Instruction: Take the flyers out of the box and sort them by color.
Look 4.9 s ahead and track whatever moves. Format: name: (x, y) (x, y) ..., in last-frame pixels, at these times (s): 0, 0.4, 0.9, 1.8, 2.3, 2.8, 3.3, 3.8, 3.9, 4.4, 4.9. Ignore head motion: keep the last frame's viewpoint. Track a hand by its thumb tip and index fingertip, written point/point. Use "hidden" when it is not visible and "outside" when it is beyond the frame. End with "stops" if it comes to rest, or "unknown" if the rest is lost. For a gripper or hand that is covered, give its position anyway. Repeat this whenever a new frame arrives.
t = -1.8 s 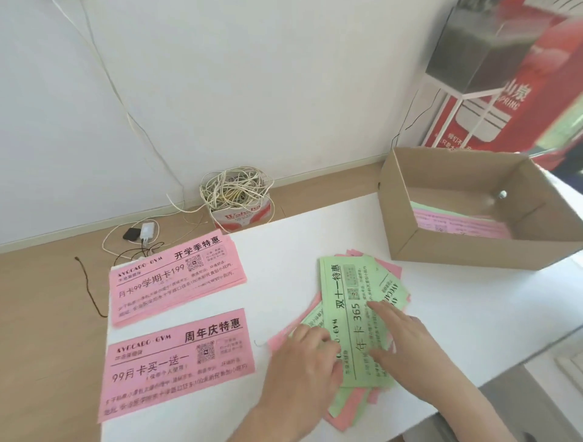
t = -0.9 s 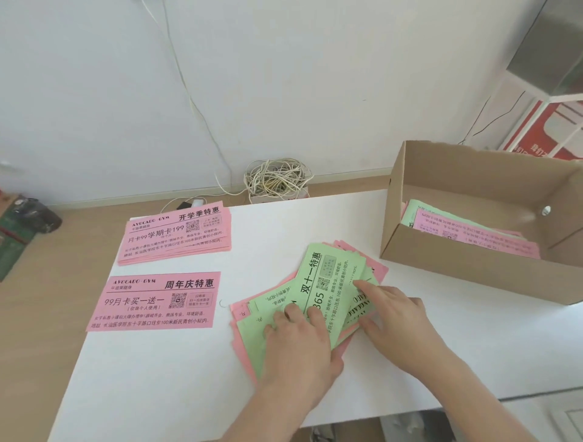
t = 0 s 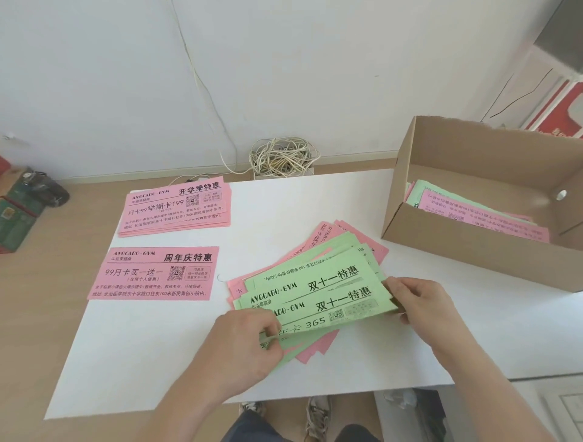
bunch of green 365 flyers: (323, 308) (319, 298) (299, 294) (289, 189) (299, 202) stops
green 365 flyer: hidden hidden hidden (323, 299) (337, 294) (363, 307) (352, 313) (377, 297) (324, 298) (291, 328) (282, 320)
left hand: (275, 339)/(276, 337) (260, 340)/(261, 332) (296, 317)/(292, 313) (275, 210)/(281, 207) (323, 332)/(323, 272) (344, 327)/(339, 313) (329, 349)/(331, 301) (354, 337)/(341, 340) (380, 385)/(376, 362) (322, 320)/(338, 300) (297, 324)/(312, 270)
right hand: (389, 281)/(372, 291) (374, 289)/(372, 295) (356, 268)/(352, 274) (323, 333)/(325, 303) (347, 326)/(351, 260) (386, 343)/(387, 299) (407, 339)/(398, 323) (369, 307)/(373, 288) (356, 316)/(348, 296) (326, 339)/(323, 279) (344, 338)/(352, 269)

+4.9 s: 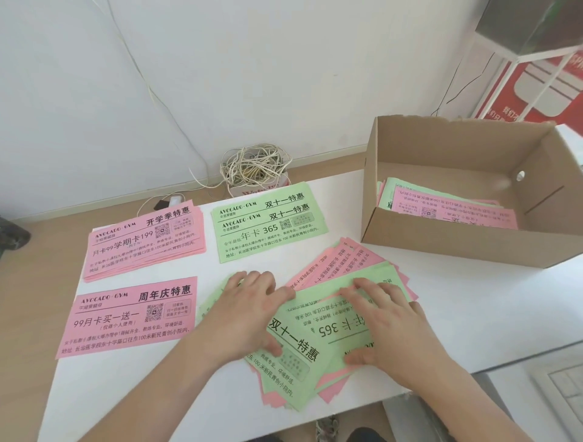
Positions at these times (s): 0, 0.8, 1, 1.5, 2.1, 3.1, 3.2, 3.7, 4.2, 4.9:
green 365 flyer: (273, 342) (329, 227) (336, 253) (316, 250) (280, 230) hidden hidden hidden hidden hidden
green 365 flyer: (342, 324) (310, 267) (281, 263) (281, 257) (263, 212) (265, 229) stops
green 365 flyer: hidden (337, 346) (337, 346) (337, 346) (337, 346) (337, 317) (337, 316) (313, 287) (289, 300) (266, 208)
bunch of pink 199 flyers: hidden hidden hidden hidden hidden hidden hidden (348, 283) (354, 317) (337, 297)
pink 199 flyer: hidden hidden hidden hidden hidden hidden hidden hidden (354, 317) (337, 297)
left hand: (288, 347)/(296, 287) (301, 246)/(300, 241) (273, 246)/(272, 243) (276, 252)/(278, 248) (269, 208)/(270, 198) (322, 324)/(310, 287) (316, 318)/(307, 290) (307, 308)/(300, 297) (240, 294)/(253, 285) (286, 228)/(289, 227)
right hand: (338, 354)/(336, 281) (342, 266)/(336, 237) (346, 271)/(341, 243) (319, 225)/(300, 218) (333, 324)/(330, 270) (378, 292)/(369, 272) (382, 288)/(378, 259) (347, 298)/(348, 271) (363, 279)/(346, 246) (368, 288)/(353, 253)

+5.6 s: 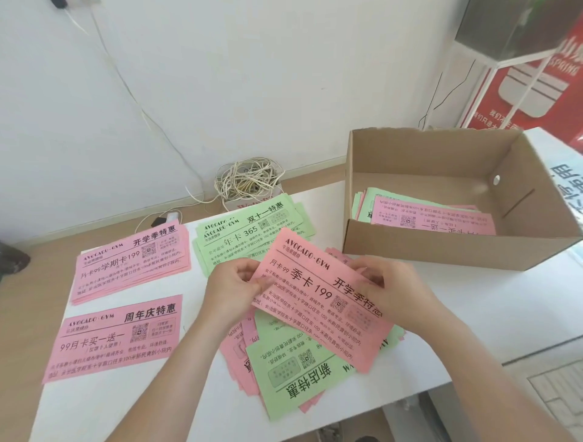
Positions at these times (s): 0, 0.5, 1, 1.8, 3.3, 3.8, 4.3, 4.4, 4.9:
bunch of pink 199 flyers: (323, 296) (300, 299) (291, 321) (312, 313) (208, 325) (98, 276) (129, 270) (128, 269) (128, 262)
pink 199 flyer: (323, 296) (300, 299) (178, 254) (281, 349) (199, 332) (98, 280) (126, 273) (125, 272) (127, 266)
left hand: (274, 279)/(270, 270) (234, 286)/(234, 300) (115, 293)/(126, 300) (260, 336)/(272, 268) (166, 316)/(174, 306) (39, 280)/(30, 269) (80, 268)/(71, 245) (93, 272)/(82, 245) (122, 286)/(117, 254)
right hand: (358, 282)/(338, 275) (348, 293)/(342, 284) (331, 294)/(341, 304) (342, 293)/(334, 293) (249, 323)/(230, 302) (146, 262)/(143, 226) (160, 281)/(161, 267) (164, 281)/(161, 266) (164, 285)/(159, 263)

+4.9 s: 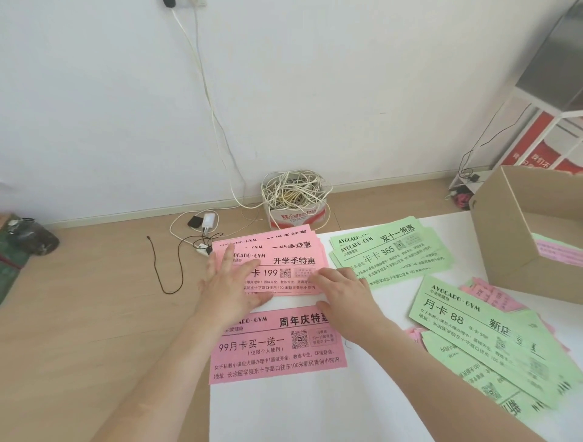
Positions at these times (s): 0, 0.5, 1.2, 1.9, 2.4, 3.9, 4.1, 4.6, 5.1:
open cardboard box: (533, 235) (533, 235) (533, 235) (533, 235) (533, 235) outside outside outside outside
bunch of green 88 flyers: (483, 333) (483, 333) (507, 338) (527, 358) (520, 308) (531, 337) (535, 335) (539, 298) (536, 323)
left hand: (273, 292)/(258, 258) (298, 356)/(290, 317) (460, 372)/(462, 344) (430, 390)/(459, 375) (499, 387)/(491, 342) (466, 346)/(498, 313) (471, 339)/(497, 311) (474, 306)/(475, 291) (495, 343)/(475, 314)
right hand: (320, 296)/(308, 273) (413, 343)/(417, 294) (498, 380)/(486, 368) (563, 416)/(519, 351) (543, 325)/(531, 326) outside outside (554, 348)/(538, 299) (552, 352)/(528, 345)

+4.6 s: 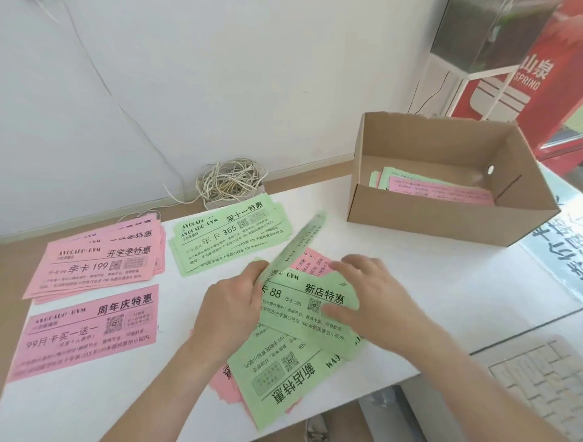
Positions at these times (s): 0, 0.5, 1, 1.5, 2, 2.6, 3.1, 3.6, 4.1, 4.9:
pile of assorted flyers: (282, 342) (282, 342) (285, 340) (354, 324) (397, 322) (391, 324) (392, 317) (382, 327) stops
bunch of green 88 flyers: (296, 260) (295, 283) (259, 243) (252, 258) (257, 277) (248, 284) (244, 287) (237, 295) stops
bunch of green 88 flyers: (287, 369) (287, 369) (300, 356) (368, 339) (406, 334) (395, 339) (400, 323) (398, 321) (399, 313) (434, 302)
left hand: (261, 275)/(270, 260) (282, 309)/(280, 283) (242, 272)/(244, 262) (202, 319)/(218, 279) (213, 332)/(230, 299) (279, 309)/(260, 262) (263, 315)/(271, 268) (386, 362)/(380, 307) (397, 358)/(382, 336) (368, 283)/(348, 286)
right hand: (320, 306)/(327, 260) (338, 309)/(327, 306) (313, 356)/(290, 296) (315, 347)/(299, 292) (350, 342)/(335, 284) (412, 402)/(378, 306) (406, 361)/(374, 297) (441, 365)/(431, 328) (422, 347)/(439, 336) (505, 284)/(503, 296)

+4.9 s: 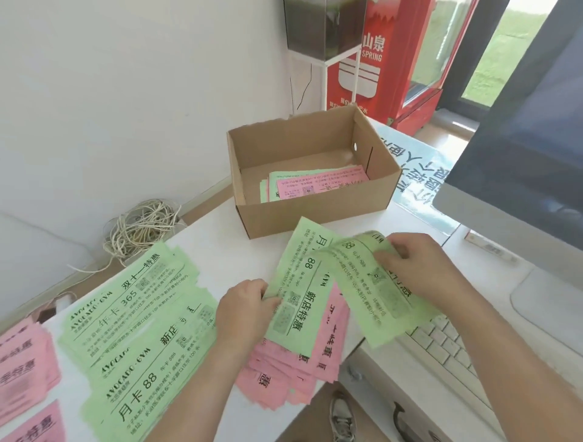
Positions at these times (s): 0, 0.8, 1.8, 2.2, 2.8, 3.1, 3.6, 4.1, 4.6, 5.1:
bunch of green 88 flyers: (337, 287) (257, 330) outside outside outside outside outside outside outside outside
green 88 flyer: hidden (309, 259) (292, 285) (295, 286) outside outside outside outside outside outside
left hand: (281, 293)/(263, 304) (239, 352)/(205, 353) outside outside outside/(96, 433) outside outside outside outside outside
right hand: (377, 251)/(378, 263) (284, 305)/(271, 287) (259, 352)/(275, 289) (288, 323)/(289, 315) outside (211, 432)/(197, 397) (224, 436)/outside (219, 398)/(229, 394) (201, 419)/(188, 360) (205, 430)/outside

